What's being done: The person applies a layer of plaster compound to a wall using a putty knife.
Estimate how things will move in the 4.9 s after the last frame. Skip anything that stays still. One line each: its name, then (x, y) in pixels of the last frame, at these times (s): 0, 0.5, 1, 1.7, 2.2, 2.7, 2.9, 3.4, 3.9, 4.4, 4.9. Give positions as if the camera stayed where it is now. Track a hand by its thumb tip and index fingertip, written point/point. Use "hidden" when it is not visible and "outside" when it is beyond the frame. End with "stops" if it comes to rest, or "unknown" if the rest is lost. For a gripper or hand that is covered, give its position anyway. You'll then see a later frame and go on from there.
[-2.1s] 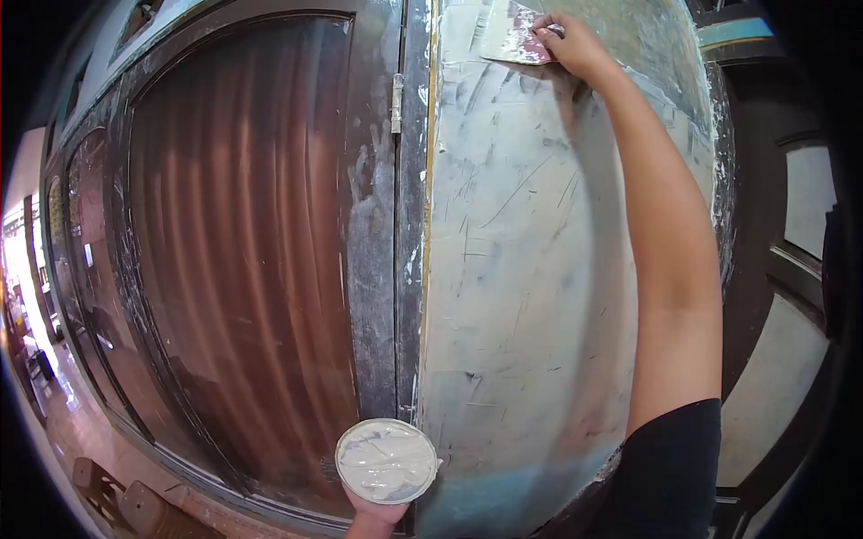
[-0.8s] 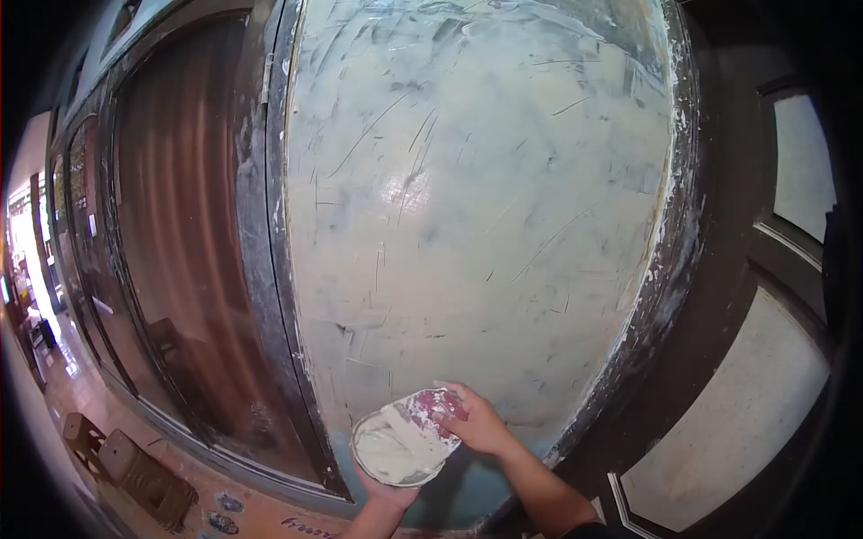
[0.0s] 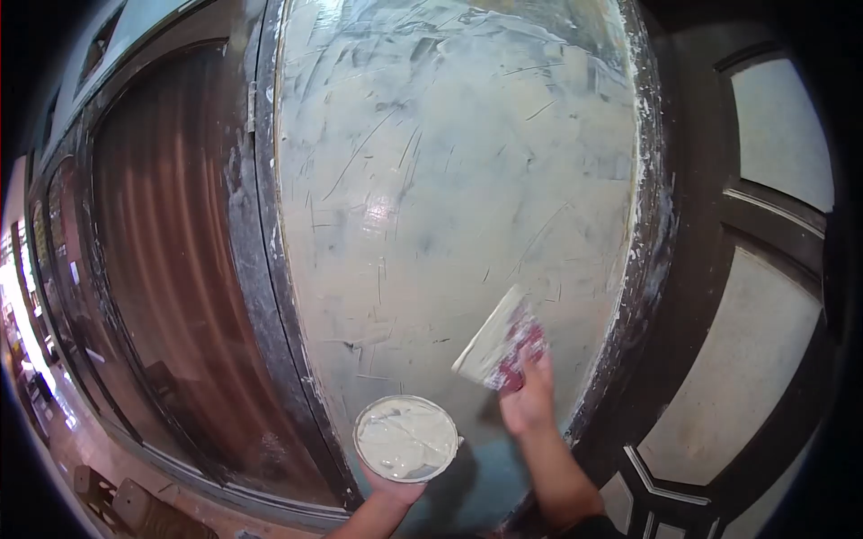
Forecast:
round tub of plaster: (406, 438) (408, 453) hidden hidden hidden (460, 469) (472, 465) (459, 457) (441, 458) (432, 452) (433, 461)
red putty knife: (500, 344) (617, 32) (605, 49) (595, 55) (605, 62) (613, 96) (605, 76) (499, 378) (448, 435) (504, 389) (640, 169)
right hand: (524, 349)/(524, 327) (624, 48)/(625, 36) (633, 66)/(621, 43) (616, 79)/(603, 63) (633, 94)/(622, 73) (631, 118)/(620, 94) (626, 111)/(614, 87) (526, 383)/(522, 365) (464, 435)/(456, 417) (523, 391)/(522, 370) (644, 207)/(648, 181)

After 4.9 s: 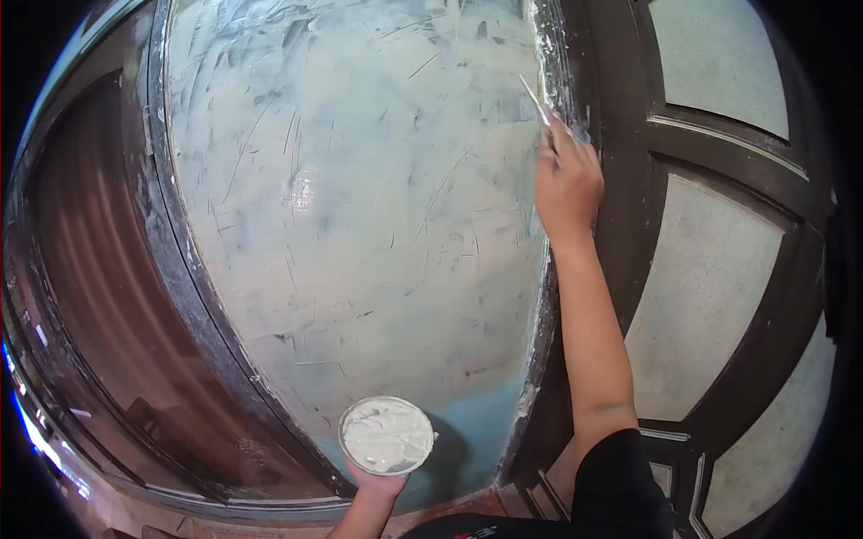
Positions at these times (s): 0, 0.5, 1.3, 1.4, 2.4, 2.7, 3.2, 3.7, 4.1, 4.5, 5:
round tub of plaster: (386, 435) (383, 438) (385, 443) (385, 443) (394, 447) (401, 447) (418, 439) (418, 407) (417, 410) (401, 414) (376, 427)
red putty knife: (538, 105) (511, 118) (503, 119) (534, 102) (510, 151) (465, 309) (435, 390) (475, 382) (452, 399) (440, 393) (420, 384)
left hand: (343, 428)/(377, 403) (342, 430)/(373, 406) (343, 434)/(377, 411) (343, 436)/(377, 412) (350, 442)/(389, 418) (362, 439)/(394, 417) (382, 427)/(412, 402) (383, 409)/(410, 380) (379, 412)/(406, 382) (360, 416)/(389, 387) (340, 418)/(373, 393)
right hand: (548, 144)/(549, 116) (514, 147)/(510, 113) (513, 154)/(502, 119) (531, 134)/(524, 100) (517, 182)/(514, 146) (480, 329)/(485, 293) (474, 402)/(453, 373) (503, 385)/(489, 362) (482, 398)/(468, 387) (466, 392)/(459, 378) (438, 401)/(434, 396)

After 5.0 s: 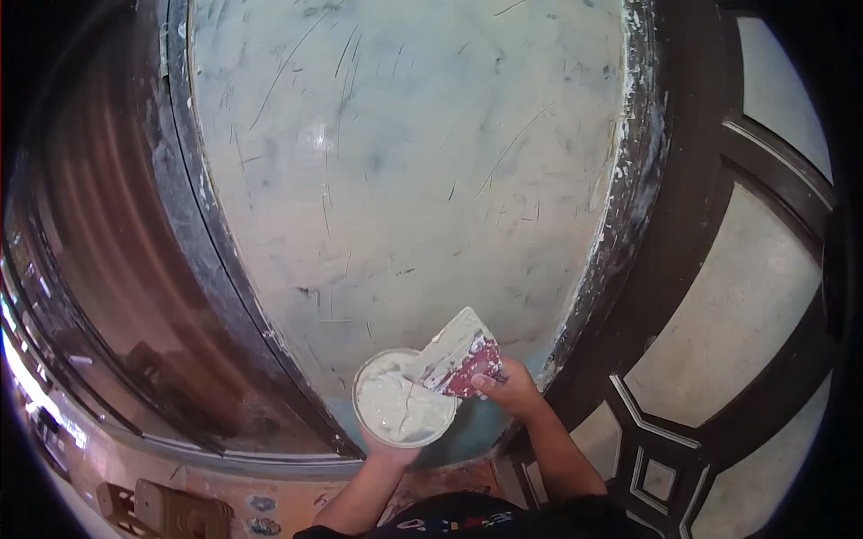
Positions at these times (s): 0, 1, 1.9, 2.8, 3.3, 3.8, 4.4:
round tub of plaster: (403, 399) (437, 425) (461, 430) (461, 436) (462, 440) (448, 448) (436, 452)
red putty knife: (456, 356) (563, 227) (566, 261) (549, 324) (534, 348) (537, 331) (565, 267)
left hand: (364, 386)/(402, 360) (398, 412)/(442, 392) (424, 418)/(461, 399) unknown
right hand: (474, 377)/(469, 370) (578, 249)/(565, 260) (581, 277)/(567, 287) (566, 334)/(555, 346) (568, 355)/(552, 334) (550, 352)/(549, 329) (575, 293)/(572, 274)

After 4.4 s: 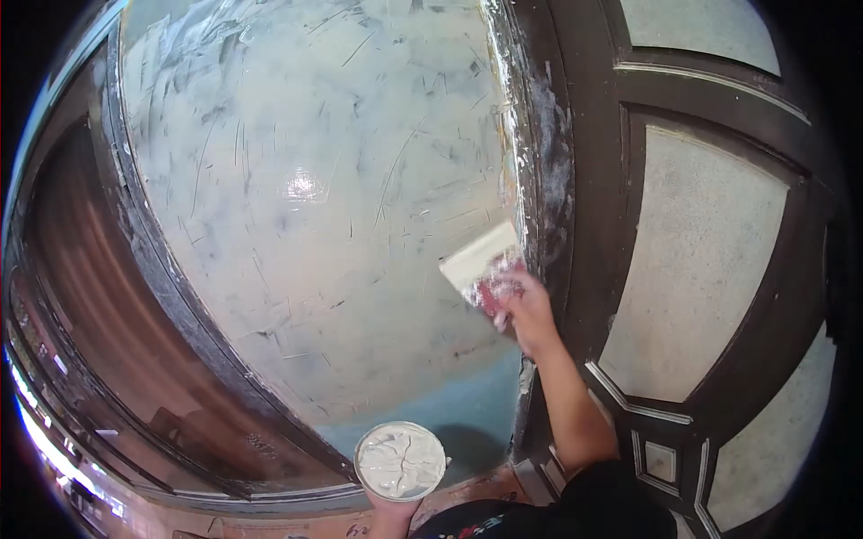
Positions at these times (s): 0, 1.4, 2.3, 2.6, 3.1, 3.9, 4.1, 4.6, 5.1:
round tub of plaster: (399, 461) (420, 440) hidden hidden hidden (417, 444) (412, 446) stops
red putty knife: (485, 269) (473, 169) (504, 262) (481, 230) (468, 43) (441, 45) (447, 87) (451, 173) (457, 111)
left hand: (362, 455)/(394, 431) (390, 439)/(413, 419) unknown
right hand: (501, 292)/(496, 274) (493, 187)/(480, 182) (525, 279)/(528, 242) (513, 220)/(509, 201) (482, 35)/(474, 17) (478, 50)/(471, 32) (479, 116)/(467, 102) (484, 203)/(471, 191) (480, 100)/(473, 82)

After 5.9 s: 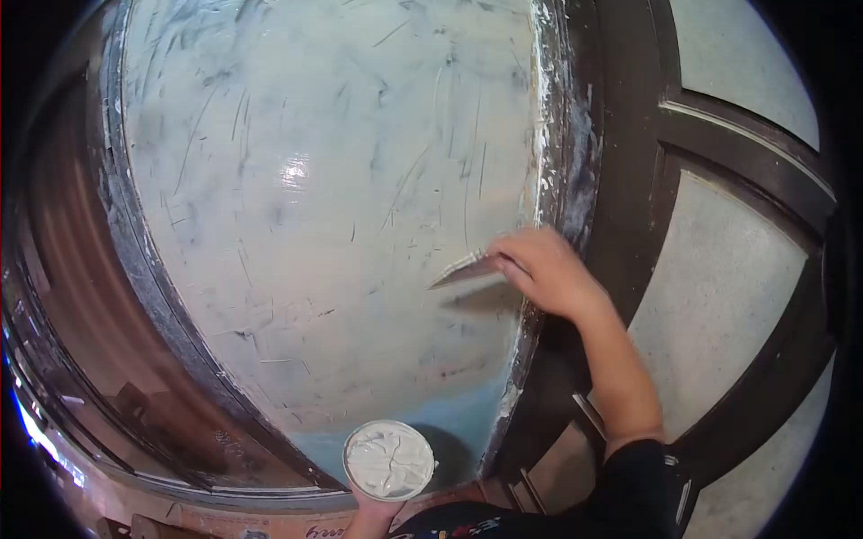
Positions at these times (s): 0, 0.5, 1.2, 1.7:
red putty knife: (469, 268) (471, 154) (467, 231) (476, 30)
right hand: (504, 262)/(498, 250) (505, 141)/(500, 121) (493, 197)/(488, 185) (531, 61)/(518, 39)

